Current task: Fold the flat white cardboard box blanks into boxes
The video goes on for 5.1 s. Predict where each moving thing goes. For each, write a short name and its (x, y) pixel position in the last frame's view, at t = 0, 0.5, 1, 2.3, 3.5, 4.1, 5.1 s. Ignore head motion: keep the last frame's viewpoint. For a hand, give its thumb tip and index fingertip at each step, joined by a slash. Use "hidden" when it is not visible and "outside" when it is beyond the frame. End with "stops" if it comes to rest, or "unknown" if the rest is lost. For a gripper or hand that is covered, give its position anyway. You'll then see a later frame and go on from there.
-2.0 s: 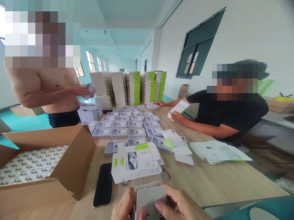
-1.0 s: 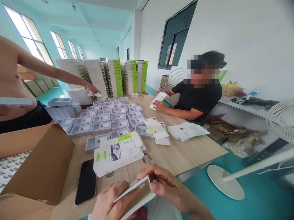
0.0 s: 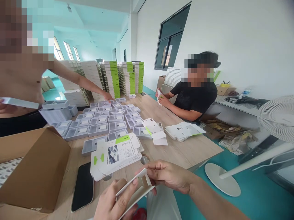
white and green cardboard box: (135, 193) (135, 190) (137, 187) (124, 172) (123, 168) (122, 167) (121, 165)
left hand: (128, 201)/(135, 181) (127, 190)/(138, 174) (128, 198)/(126, 192) (107, 167)/(114, 168) (115, 166)/(108, 174) (113, 161)/(111, 160) (111, 161)/(112, 154)
right hand: (145, 171)/(138, 182) (143, 174)/(132, 181) (141, 172)/(138, 177) (134, 163)/(133, 176) (129, 167)/(133, 168) (130, 159)/(133, 163) (129, 158)/(124, 154)

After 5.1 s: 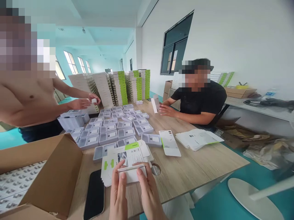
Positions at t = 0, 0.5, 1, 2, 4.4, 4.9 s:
white and green cardboard box: (132, 174) (130, 176) (133, 182) (147, 167) (175, 140) (175, 140)
white and green cardboard box: (125, 156) (125, 156) (125, 156) (125, 156) (138, 206) (130, 200)
left hand: (121, 170)/(122, 162) (121, 171)/(122, 169) (138, 184)/(126, 172) (133, 175)/(134, 176) unknown
right hand: (140, 167)/(134, 163) (141, 168)/(132, 170) (147, 166)/(137, 171) (156, 171)/(154, 163) (146, 172)/(153, 168) (138, 163)/(145, 157)

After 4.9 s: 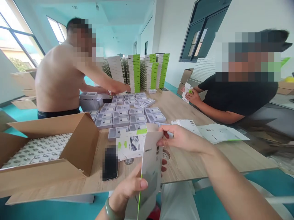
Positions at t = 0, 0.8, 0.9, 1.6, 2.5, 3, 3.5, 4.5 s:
white and green cardboard box: (151, 171) (152, 160) (152, 161) (151, 162) (151, 162) (158, 179) (155, 183) (166, 190)
left hand: (147, 184)/(161, 159) (147, 166)/(144, 161) (148, 167)/(144, 162) (138, 159)/(139, 155) (137, 162)/(135, 160) unknown
right hand: (154, 145)/(160, 141) (158, 148)/(149, 146) (159, 150)/(150, 148) (158, 161)/(152, 154) (173, 163)/(159, 165) (163, 171)/(144, 156) (159, 172)/(140, 164) unknown

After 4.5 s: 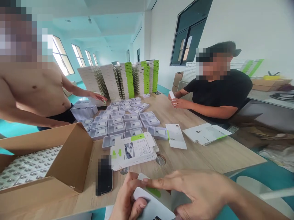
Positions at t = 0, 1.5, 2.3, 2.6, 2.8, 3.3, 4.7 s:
white and green cardboard box: (153, 200) (146, 188) (145, 186) (142, 187) (142, 184) (140, 163) (139, 167)

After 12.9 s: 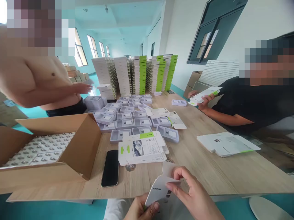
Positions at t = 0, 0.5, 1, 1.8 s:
white and green cardboard box: (163, 191) (166, 200) (153, 180) (155, 187)
right hand: (168, 179)/(174, 185) (168, 198)/(171, 204) (170, 178)/(169, 156) (163, 174)/(162, 165)

